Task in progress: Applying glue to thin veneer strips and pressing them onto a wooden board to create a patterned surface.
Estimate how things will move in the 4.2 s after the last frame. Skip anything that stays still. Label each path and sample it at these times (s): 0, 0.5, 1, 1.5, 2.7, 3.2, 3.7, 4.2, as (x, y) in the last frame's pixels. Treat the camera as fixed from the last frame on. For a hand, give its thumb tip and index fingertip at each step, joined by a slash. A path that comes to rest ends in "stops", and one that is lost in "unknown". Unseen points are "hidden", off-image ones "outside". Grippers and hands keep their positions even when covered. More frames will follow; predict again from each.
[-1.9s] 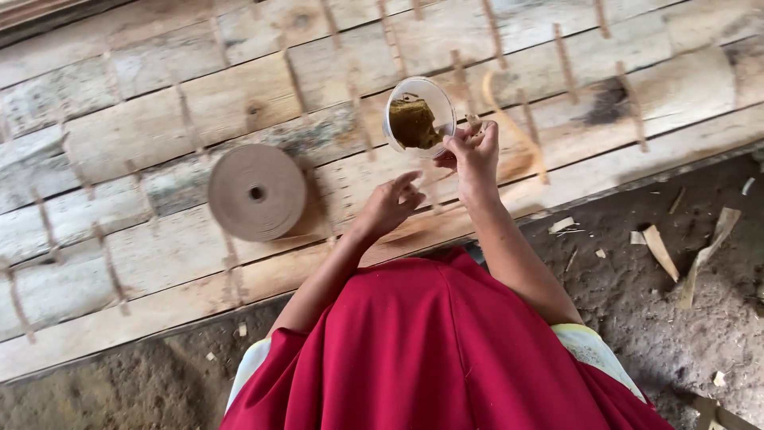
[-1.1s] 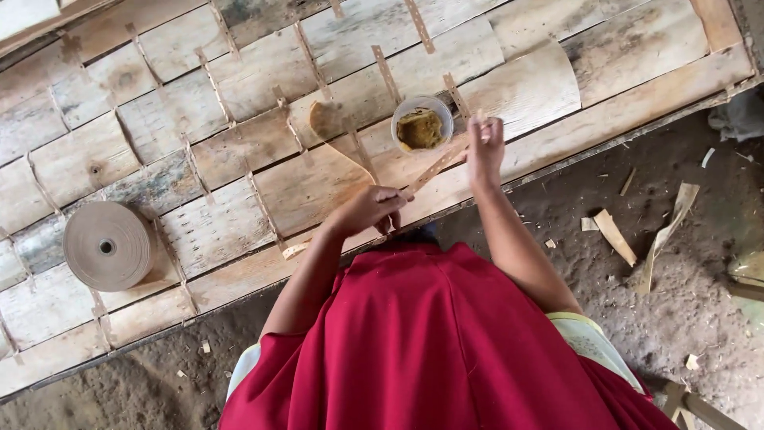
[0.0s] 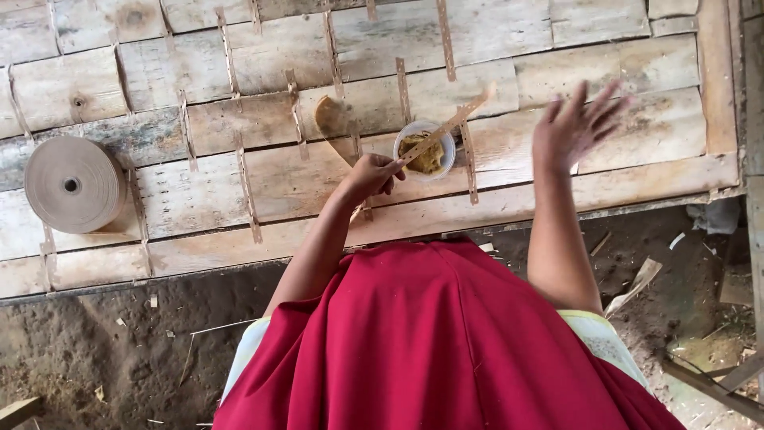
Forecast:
long perforated brown tape strip: (400, 161) (395, 161) (382, 177) (414, 134) (478, 52) (462, 52) (461, 61) (459, 76)
left hand: (401, 164)/(401, 181) (392, 169)/(395, 183) (378, 177)/(389, 210) (446, 149)/(454, 143) outside outside outside outside
right hand: (562, 93)/(575, 87) (409, 189)/(397, 156) (405, 185)/(400, 157) (468, 89)/(448, 115) (485, 68)/(483, 72) (464, 49)/(463, 54) (458, 50)/(457, 55) (457, 52)/(460, 60)

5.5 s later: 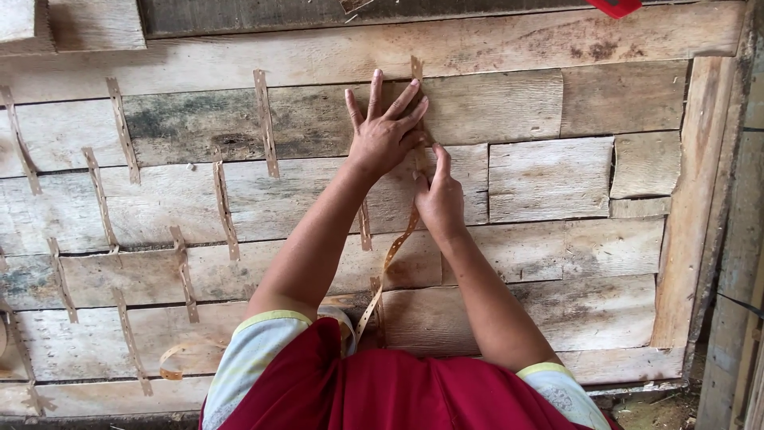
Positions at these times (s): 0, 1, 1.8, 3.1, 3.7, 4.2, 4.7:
long perforated brown tape strip: (413, 217) (411, 227) (396, 229) (406, 263) (383, 330) (280, 342) (262, 349)
left hand: (426, 137)/(425, 101) (430, 165)/(427, 102) (418, 105)/(413, 67) (427, 182)/(428, 171) (357, 365)/(368, 363) (274, 353)/(286, 359) (234, 401)/(249, 409)
right hand: (422, 178)/(438, 146) (419, 172)/(418, 178) (407, 170)/(413, 173) (452, 165)/(445, 174) (455, 242)/(452, 235) (307, 335)/(303, 330) (322, 333)/(293, 304)

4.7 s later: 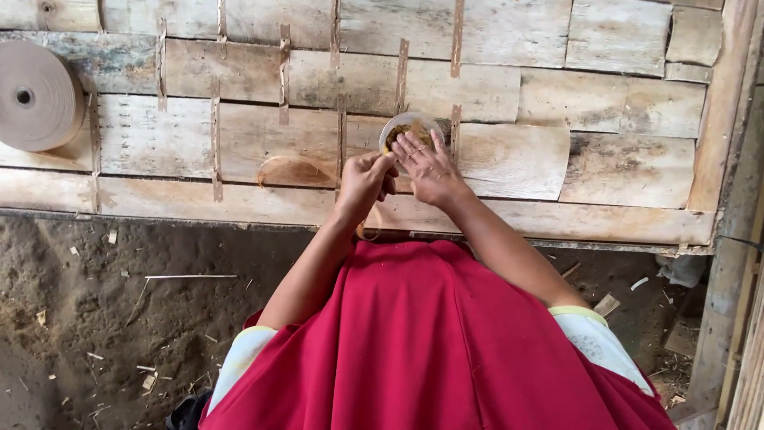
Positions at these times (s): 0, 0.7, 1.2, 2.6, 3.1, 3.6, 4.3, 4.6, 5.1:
long perforated brown tape strip: (384, 158) (543, 161) (614, 135) (567, 113) (573, 124) (558, 134) (563, 138) (557, 154) (558, 167)
left hand: (389, 158)/(396, 174) (556, 169)/(555, 178) (596, 96)/(601, 96) (583, 44)/(581, 48) (583, 31)/(582, 29) (566, 46)/(561, 44) (561, 29)/(572, 26) (570, 76)/(571, 53) (569, 95)/(567, 56)
right hand: (416, 182)/(396, 147) (583, 103)/(554, 101) (626, 135)/(615, 150) (593, 61)/(585, 49) (567, 125)/(561, 128) (554, 138)/(550, 139) stops

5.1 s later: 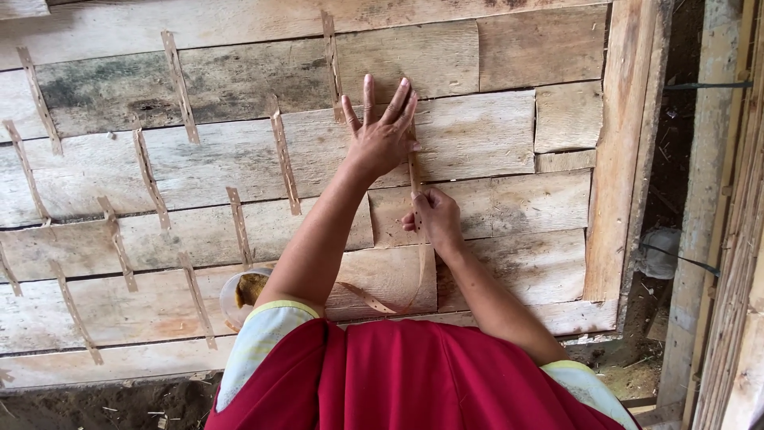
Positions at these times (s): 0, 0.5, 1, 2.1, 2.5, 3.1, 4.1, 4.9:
long perforated brown tape strip: (419, 233) (423, 244) (425, 257) (400, 239) (400, 208) (409, 210) (410, 222) (231, 267)
left hand: (423, 142)/(412, 91) (418, 154)/(419, 127) (425, 182)/(420, 128) (419, 184)/(412, 116) (412, 158)/(411, 114) (427, 185)/(407, 118) (425, 159)/(425, 97) (201, 304)/(210, 314)
right hand: (415, 197)/(413, 201) (408, 191)/(407, 205) (408, 190)/(409, 205) (429, 116)/(452, 109) (400, 74)/(449, 53) (402, 105)/(449, 70) (424, 168)/(452, 153) (283, 209)/(290, 212)

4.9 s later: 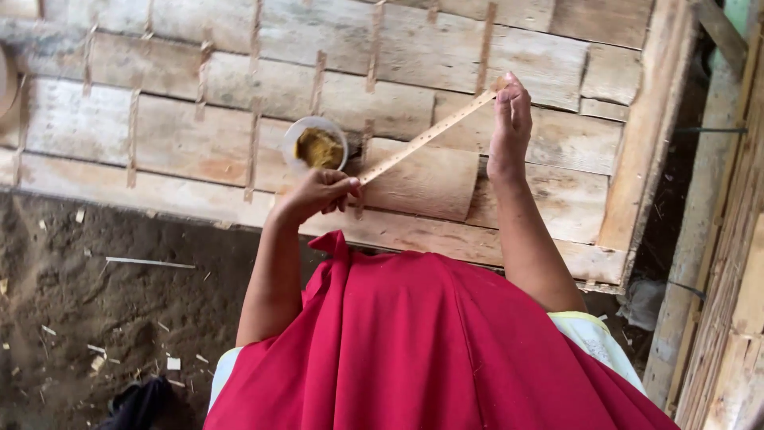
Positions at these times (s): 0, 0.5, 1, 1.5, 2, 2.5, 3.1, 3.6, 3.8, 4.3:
long perforated brown tape strip: (412, 147) (241, 168) (255, 177) (368, 186) (508, 182) (470, 176) (451, 175) (456, 173) (453, 177) (450, 182)
left hand: (356, 183)/(354, 199) (249, 169)/(251, 181) (207, 159)/(212, 180) (361, 200)/(371, 196) (508, 160)/(522, 187) (473, 118)/(470, 112) (448, 116)/(452, 107) (467, 130)/(469, 116) (462, 137)/(463, 117) (459, 148)/(462, 122)
right hand: (499, 96)/(496, 105) (229, 178)/(239, 165) (279, 192)/(284, 158) (395, 152)/(356, 164) (507, 179)/(493, 187) (472, 194)/(463, 203) (452, 190)/(447, 197) (452, 188)/(447, 193) (451, 188)/(446, 193) (448, 192)/(442, 196)

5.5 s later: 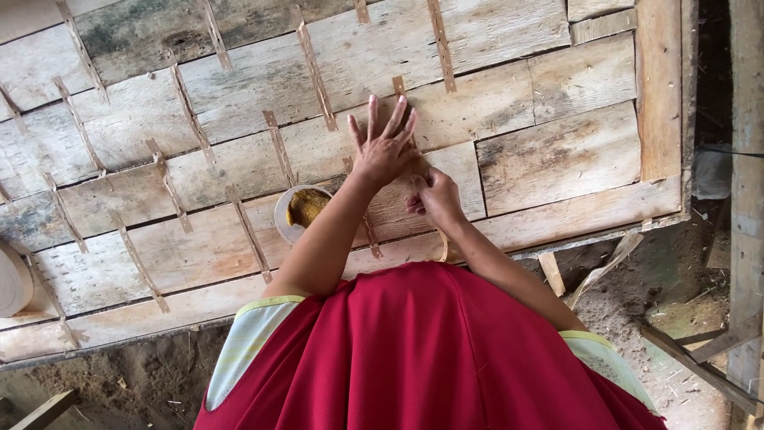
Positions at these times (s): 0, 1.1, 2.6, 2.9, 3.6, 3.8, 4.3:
long perforated brown tape strip: (437, 233) (404, 202) (410, 210) (407, 220) (286, 201) (260, 212) (263, 218)
left hand: (419, 152)/(416, 112) (422, 167)/(394, 96) (417, 166)/(407, 87) (413, 137)/(419, 76) (255, 250)/(263, 256) (240, 245)/(251, 253) (227, 242)/(237, 250)
right hand: (413, 177)/(413, 186) (413, 110)/(448, 74) (427, 139)/(440, 119) (424, 150)/(440, 131) (331, 128)/(338, 123) (321, 136)/(327, 121) (282, 241)/(269, 210)

